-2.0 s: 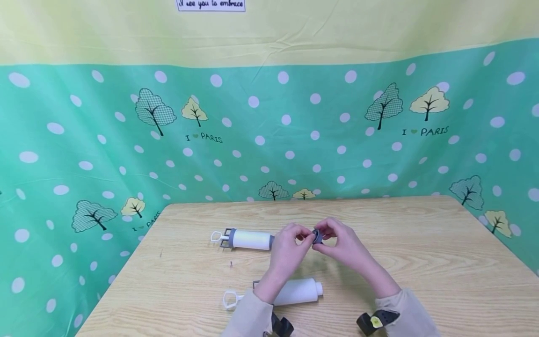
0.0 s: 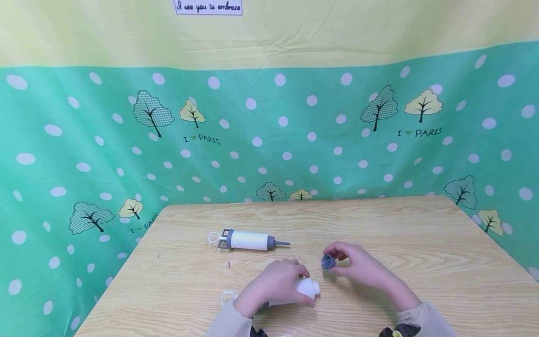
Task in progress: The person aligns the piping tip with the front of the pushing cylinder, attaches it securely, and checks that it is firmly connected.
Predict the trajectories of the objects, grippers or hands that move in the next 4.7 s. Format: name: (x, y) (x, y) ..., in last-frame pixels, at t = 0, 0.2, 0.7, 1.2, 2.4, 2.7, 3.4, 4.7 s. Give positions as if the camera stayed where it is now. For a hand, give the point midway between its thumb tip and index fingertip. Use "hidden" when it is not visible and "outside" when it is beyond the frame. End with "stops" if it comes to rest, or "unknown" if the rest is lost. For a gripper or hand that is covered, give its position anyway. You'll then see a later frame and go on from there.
white piping cylinder with plunger: (285, 292) (284, 292) (283, 289) (281, 278) (283, 268) (282, 268) (281, 264) (280, 263)
left hand: (310, 294) (305, 297) (304, 293) (302, 279) (306, 272) (305, 272) (304, 268) (303, 266)
right hand: (324, 265) (325, 268) (324, 268) (321, 268) (312, 268) (313, 268) (311, 264) (312, 264)

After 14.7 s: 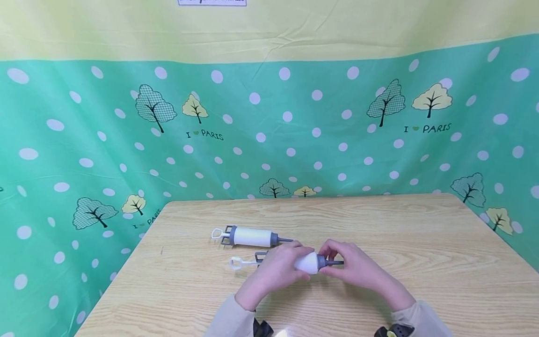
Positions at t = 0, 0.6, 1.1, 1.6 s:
gray piping tip with screw collar: (325, 262) (325, 264) (325, 270) (324, 274)
white piping cylinder with plunger: (286, 261) (286, 263) (287, 270) (287, 272)
left hand: (310, 267) (309, 270) (311, 276) (311, 280)
right hand: (318, 267) (317, 270) (318, 275) (319, 279)

